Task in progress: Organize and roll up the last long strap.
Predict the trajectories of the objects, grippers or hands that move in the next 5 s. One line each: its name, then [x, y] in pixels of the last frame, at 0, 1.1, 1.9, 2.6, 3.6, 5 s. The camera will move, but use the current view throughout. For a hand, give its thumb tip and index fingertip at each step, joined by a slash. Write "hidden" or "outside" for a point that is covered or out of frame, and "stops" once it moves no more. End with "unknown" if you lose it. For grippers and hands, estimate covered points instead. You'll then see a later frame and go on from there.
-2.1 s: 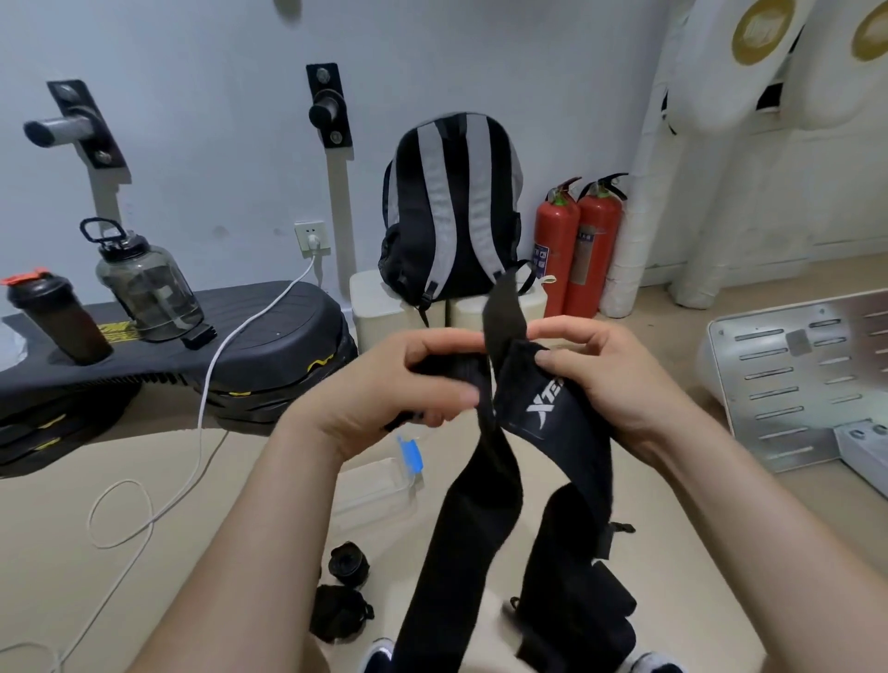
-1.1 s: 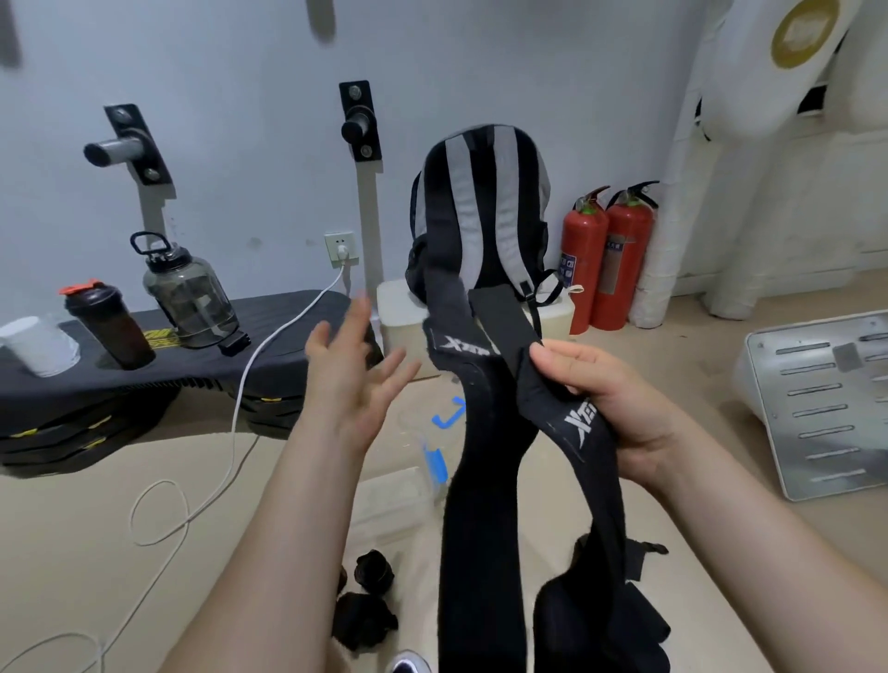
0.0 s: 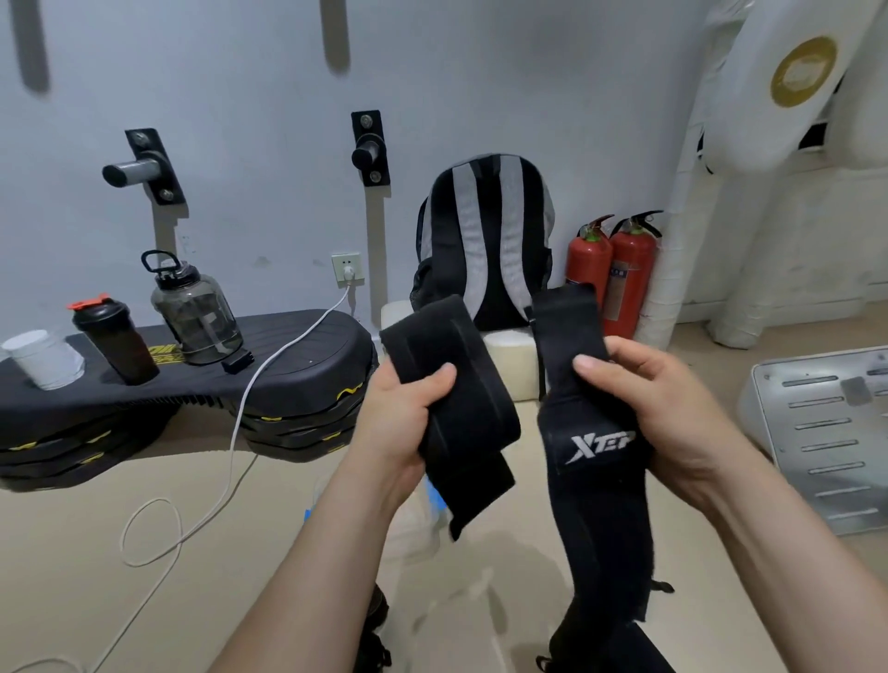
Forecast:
long black XTEP wrap strap: [597, 465] [521, 502] [516, 501] [519, 518] [567, 534] [528, 497]
long black XTEP wrap strap: [458, 402] [470, 350] [458, 348] [478, 335] hidden hidden
left hand: [457, 373]/[457, 342] [505, 418]/[519, 361] [498, 420]/[515, 349] [473, 352]/[495, 334] [518, 392]/[519, 428] [522, 399]/[527, 383]
right hand: [575, 365]/[562, 364] [514, 374]/[494, 390] [515, 371]/[499, 388] [495, 381]/[527, 420] [552, 399]/[537, 383] [539, 390]/[530, 379]

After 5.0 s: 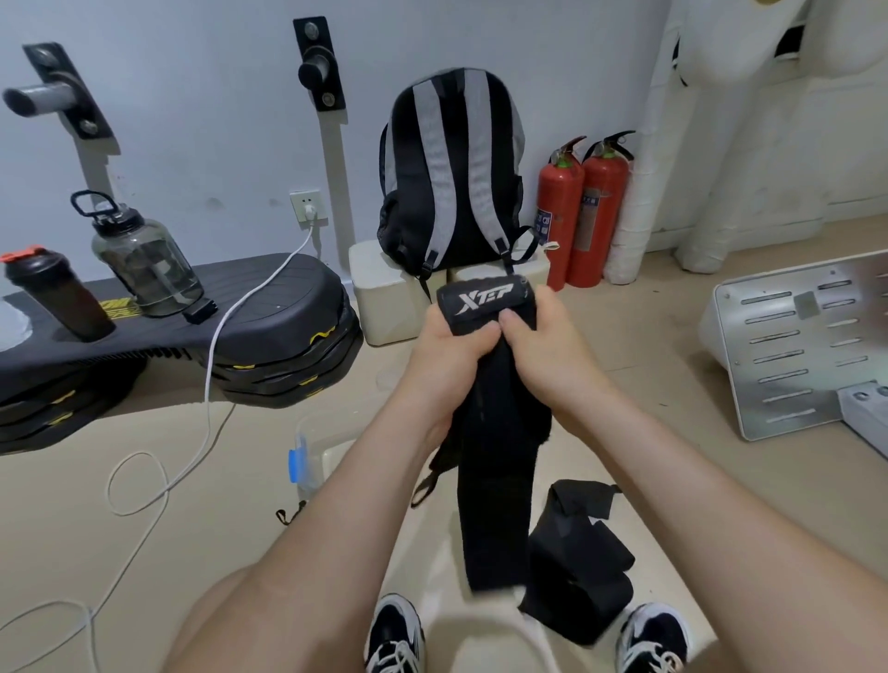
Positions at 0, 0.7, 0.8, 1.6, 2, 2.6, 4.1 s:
long black XTEP wrap strap: [497, 409] [514, 448] [521, 430] [527, 406] [526, 372] [504, 374] [490, 390]
left hand: [488, 316]/[493, 301] [496, 324]/[509, 319] [517, 334]/[516, 332] [454, 343]/[464, 311] [492, 317]/[508, 366] [496, 336]/[494, 324] [466, 330]/[482, 309]
right hand: [505, 307]/[496, 297] [522, 308]/[504, 319] [539, 300]/[523, 314] [507, 385]/[489, 377] [531, 327]/[519, 328] [503, 346]/[494, 351] [521, 351]/[493, 322]

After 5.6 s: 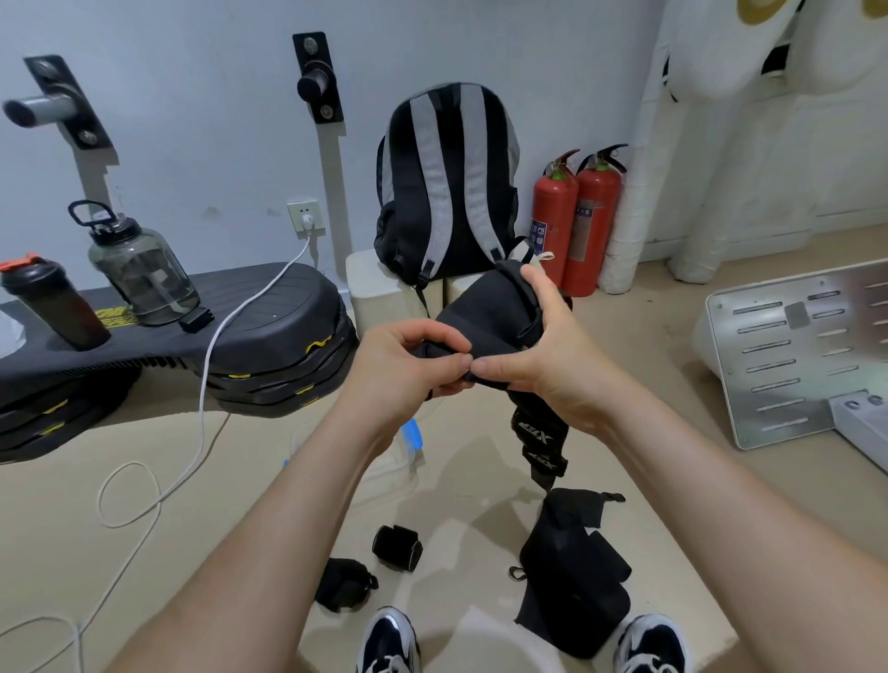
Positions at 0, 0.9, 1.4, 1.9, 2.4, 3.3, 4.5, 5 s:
long black XTEP wrap strap: [502, 326] [522, 356] [507, 367] [494, 368] [496, 369] [507, 379] [494, 372] [519, 368]
left hand: [465, 366]/[463, 355] [453, 368]/[483, 310] [461, 360]/[464, 354] [448, 356]/[432, 351] [464, 365]/[457, 351] [469, 399]/[463, 396] [464, 356]/[460, 358] [487, 410]/[478, 404]
right hand: [464, 373]/[510, 263] [499, 342]/[488, 306] [488, 360]/[483, 308] [477, 368]/[488, 302] [473, 374]/[490, 303] [504, 364]/[515, 301] [480, 358]/[491, 293] [527, 336]/[536, 276]

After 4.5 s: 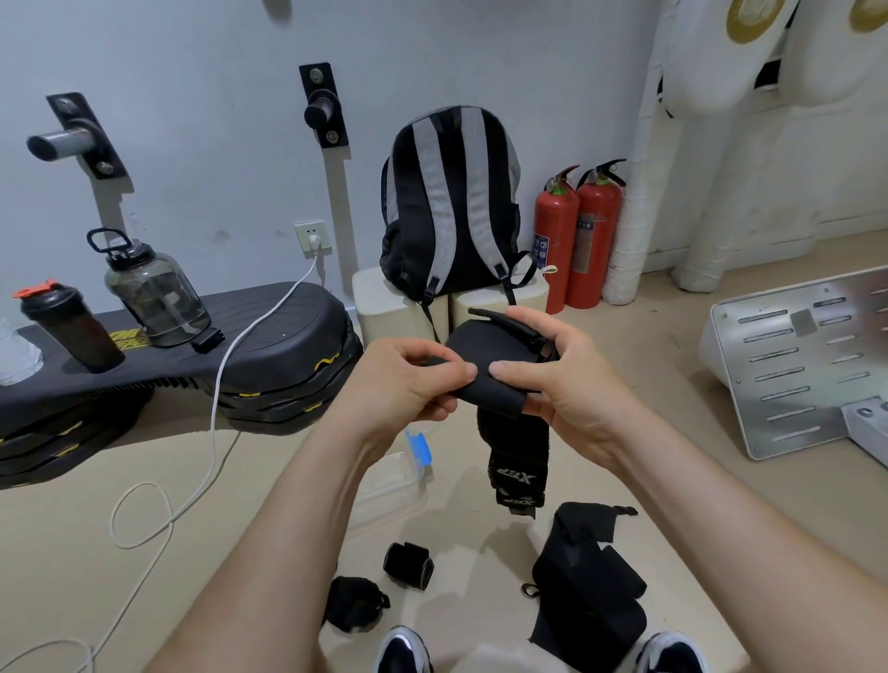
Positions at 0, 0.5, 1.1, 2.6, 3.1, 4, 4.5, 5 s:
long black XTEP wrap strap: [502, 389] [526, 384] [527, 356] [501, 381] [497, 364] [505, 384] [505, 390] [499, 397]
left hand: [473, 373]/[468, 376] [496, 426]/[488, 421] [469, 376]/[452, 362] [462, 407]/[460, 388] [471, 382]/[444, 375] [472, 353]/[450, 366] [481, 384]/[459, 360] [466, 352]/[448, 350]
right hand: [488, 375]/[497, 311] [533, 352]/[540, 294] [508, 355]/[554, 275] [482, 395]/[491, 308] [479, 386]/[496, 298] [487, 371]/[498, 308] [480, 387]/[500, 311] [476, 380]/[491, 314]

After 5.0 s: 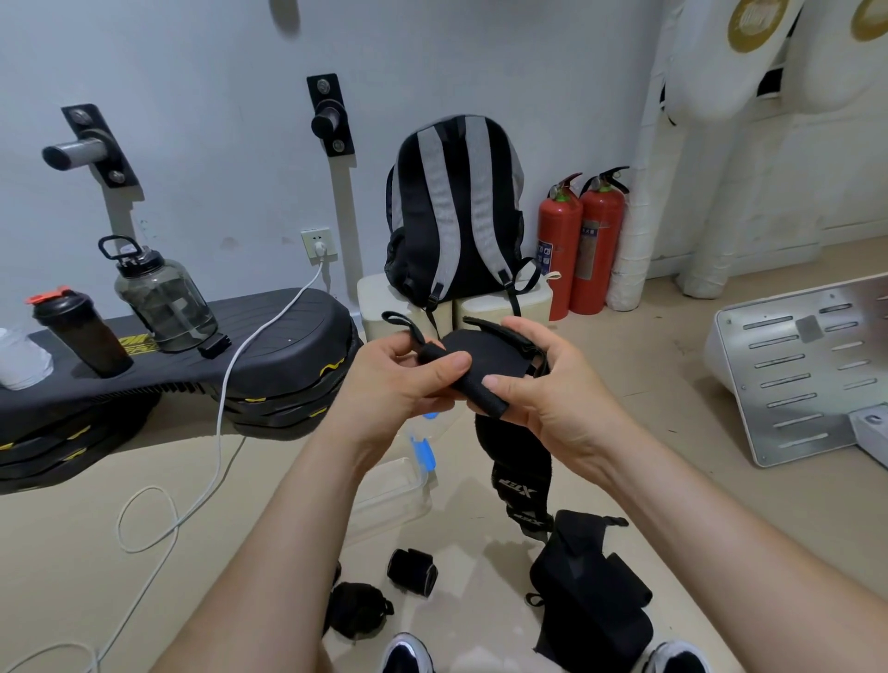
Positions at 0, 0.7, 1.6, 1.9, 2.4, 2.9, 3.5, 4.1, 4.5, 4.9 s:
long black XTEP wrap strap: [502, 402] [502, 415] [501, 419] [496, 426] [484, 425] [502, 423] [507, 432] [486, 357] [540, 421] [538, 439]
left hand: [470, 358]/[452, 356] [478, 358]/[459, 360] [460, 346]/[432, 352] [469, 347]/[457, 357] [488, 381]/[468, 358] [475, 338]/[466, 351] [465, 342]/[493, 376] [473, 357]/[463, 302] [485, 382]/[491, 360] [514, 366]/[528, 347]
right hand: [480, 386]/[494, 320] [482, 372]/[489, 329] [485, 345]/[469, 346] [482, 361]/[473, 352] [501, 359]/[487, 352] [508, 371]/[478, 357] [482, 363]/[475, 372] [516, 347]/[513, 341] [529, 374]/[535, 320] [524, 355]/[524, 286]

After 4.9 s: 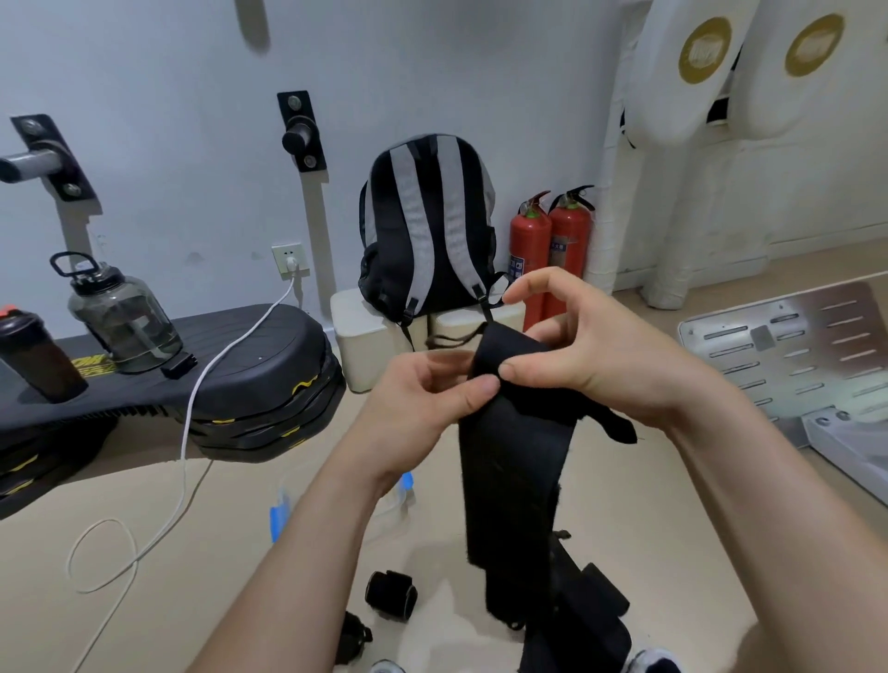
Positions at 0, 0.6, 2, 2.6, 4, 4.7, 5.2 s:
long black XTEP wrap strap: [516, 458] [512, 455] [502, 481] [485, 461] [499, 448] [490, 446] [480, 432]
left hand: [491, 384]/[503, 365] [501, 376]/[502, 357] [498, 443]/[454, 400] [489, 387]/[460, 353] [458, 400]/[478, 346] [472, 417]/[468, 368] [439, 374]/[439, 343]
right hand: [500, 374]/[499, 306] [489, 354]/[492, 358] [482, 426]/[469, 395] [475, 409]/[465, 386] [474, 349]/[458, 389] [463, 389]/[458, 373] [510, 350]/[495, 345]

